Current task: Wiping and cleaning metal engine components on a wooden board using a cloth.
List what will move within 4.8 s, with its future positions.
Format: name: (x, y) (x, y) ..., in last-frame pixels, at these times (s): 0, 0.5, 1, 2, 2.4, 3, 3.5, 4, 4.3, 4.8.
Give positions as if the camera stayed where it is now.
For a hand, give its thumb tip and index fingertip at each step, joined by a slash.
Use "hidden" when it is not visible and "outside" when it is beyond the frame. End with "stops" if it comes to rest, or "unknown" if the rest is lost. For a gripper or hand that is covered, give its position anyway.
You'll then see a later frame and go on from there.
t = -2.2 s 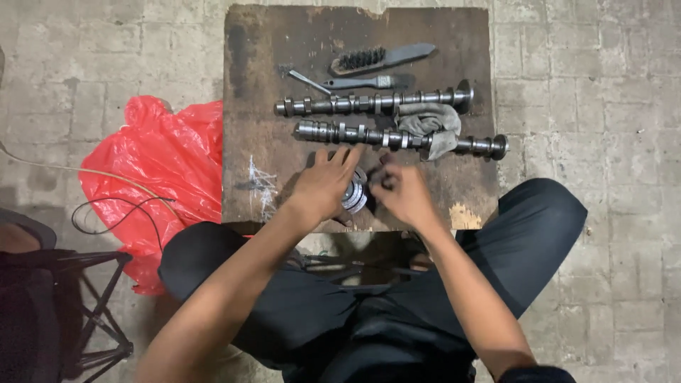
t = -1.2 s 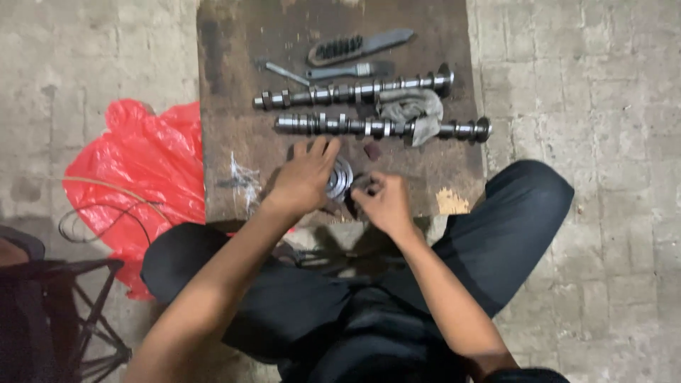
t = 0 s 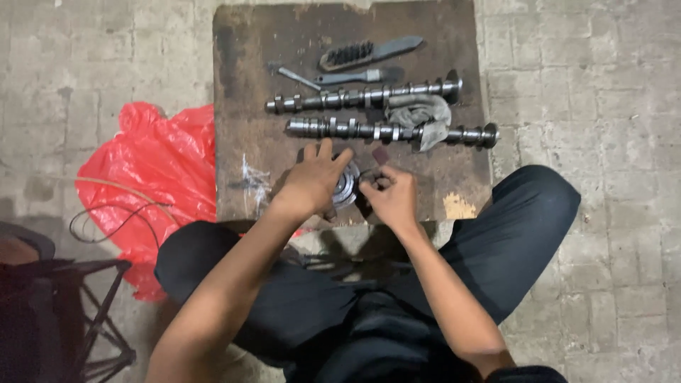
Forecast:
left hand: (328, 215)/(340, 159) (341, 212)/(342, 158) (342, 211)/(339, 158) (344, 207)/(336, 156) (336, 206)/(336, 158) (338, 206)/(336, 155) stops

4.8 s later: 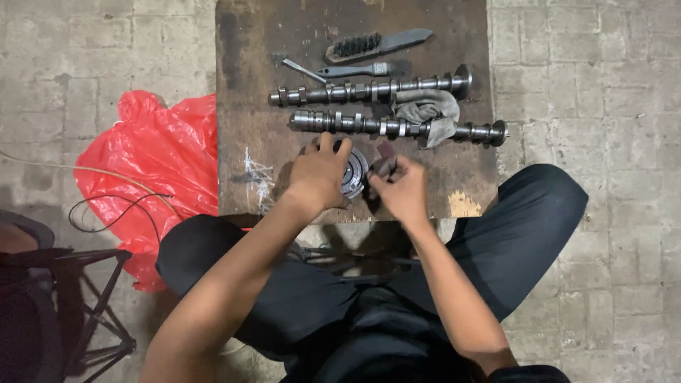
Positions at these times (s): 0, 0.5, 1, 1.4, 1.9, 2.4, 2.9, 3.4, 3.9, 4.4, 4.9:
small dark abrasive scrap: (371, 173) (367, 188) (365, 182) (364, 185) (380, 166) (366, 178) (368, 185) (373, 174) (368, 173) (376, 164) (382, 167)
left hand: (345, 201)/(339, 147) (342, 200)/(337, 149) (341, 200)/(335, 146) (344, 198)/(336, 144) (348, 195)/(334, 145) (348, 196)/(333, 144) (340, 191)/(333, 145) (343, 191)/(335, 142) (346, 197)/(333, 143) (369, 175)/(366, 158) (376, 161)/(379, 161)
right hand: (368, 177)/(379, 175) (366, 194)/(372, 188) (364, 186)/(370, 179) (364, 195)/(369, 189) (378, 172)/(381, 169) (367, 182)/(370, 175) (369, 183)/(370, 183) (370, 175)/(375, 176) (368, 175)/(370, 174) (382, 170)/(384, 158) (381, 178)/(384, 158)

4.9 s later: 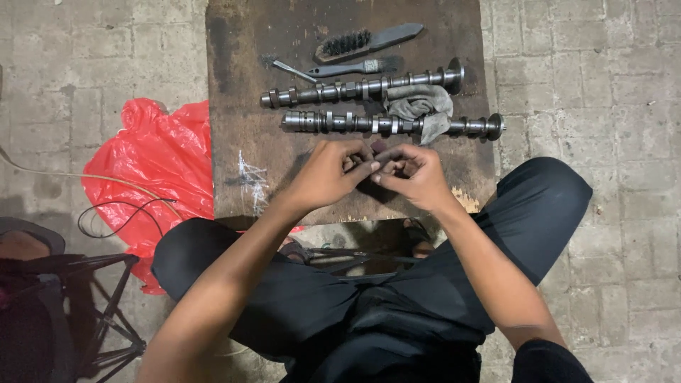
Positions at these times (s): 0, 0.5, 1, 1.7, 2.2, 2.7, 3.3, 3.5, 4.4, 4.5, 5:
left hand: (367, 163)/(371, 162) (373, 165)/(374, 158) (376, 167)/(380, 161) (369, 169)/(370, 161) (368, 169)/(369, 161) (365, 166)/(369, 157) (365, 180)/(368, 169) (363, 187)/(364, 172) (361, 180)/(362, 172) (359, 177)/(361, 169) (339, 171)/(333, 152)
right hand: (376, 179)/(378, 159) (379, 174)/(382, 164) (375, 181)/(381, 174) (374, 170)/(377, 163) (377, 175)/(376, 174) (377, 182)/(375, 181) (370, 185)/(375, 180) (369, 192)/(376, 185) (373, 180)/(377, 167) (376, 182)/(377, 168) (369, 175)/(368, 171)

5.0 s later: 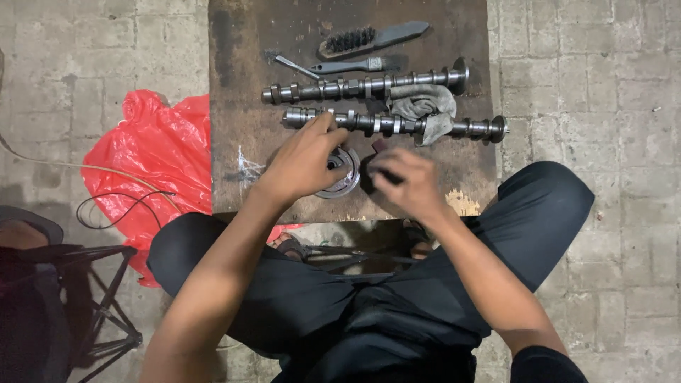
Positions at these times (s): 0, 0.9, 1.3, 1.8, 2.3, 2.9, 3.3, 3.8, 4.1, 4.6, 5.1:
small dark abrasive scrap: (375, 172) (356, 181) (358, 178) (357, 181) (357, 177) (362, 176) (360, 175) (360, 167) (361, 165) (359, 170) (355, 185)
left hand: (342, 168)/(337, 148) (331, 182)/(338, 150) stops
right hand: (373, 172)/(371, 168) (356, 195)/(358, 192) (359, 186)/(356, 184) (360, 191)/(359, 189) (359, 190)/(363, 190) (360, 186)/(362, 185) (360, 187)/(368, 190) (359, 181)/(364, 177) (357, 179)/(364, 180) (359, 179)/(367, 182) (353, 197)/(358, 197)

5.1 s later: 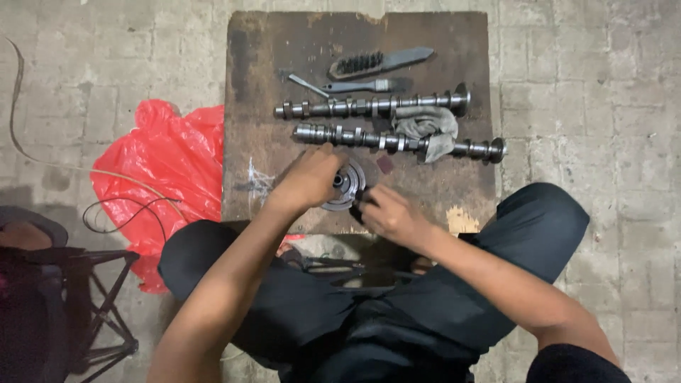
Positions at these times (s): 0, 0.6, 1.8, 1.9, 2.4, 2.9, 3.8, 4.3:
small dark abrasive scrap: (362, 198) (365, 195) (372, 175) (373, 174) (381, 169) (386, 160) (387, 166) (371, 181)
left hand: (335, 192)/(341, 163) (338, 193)/(341, 165) (361, 180)/(366, 168) (362, 179)/(367, 170) (357, 160)/(355, 163) (376, 189)/(378, 159) (375, 168)/(377, 169) (356, 162)/(360, 154)
right hand: (360, 210)/(365, 210) (363, 205)/(364, 203) (379, 183)/(377, 173) (379, 183)/(378, 174) (386, 174)/(382, 173) (391, 161)/(395, 181) (393, 166)/(397, 157) (378, 188)/(377, 175)

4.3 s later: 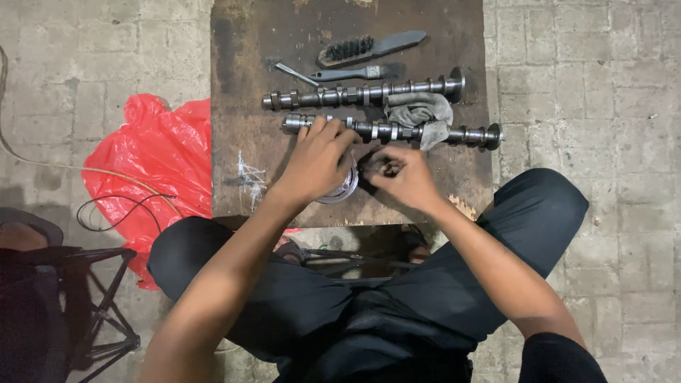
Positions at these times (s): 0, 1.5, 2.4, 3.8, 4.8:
small dark abrasive scrap: (365, 170) (365, 174) (361, 189) (359, 188) (367, 185)
left hand: (349, 151)/(353, 143) (339, 177)/(340, 142) stops
right hand: (373, 177)/(372, 164) (365, 175)/(363, 174) (358, 203)/(361, 199) (366, 199)/(363, 193) (364, 193)/(369, 185)

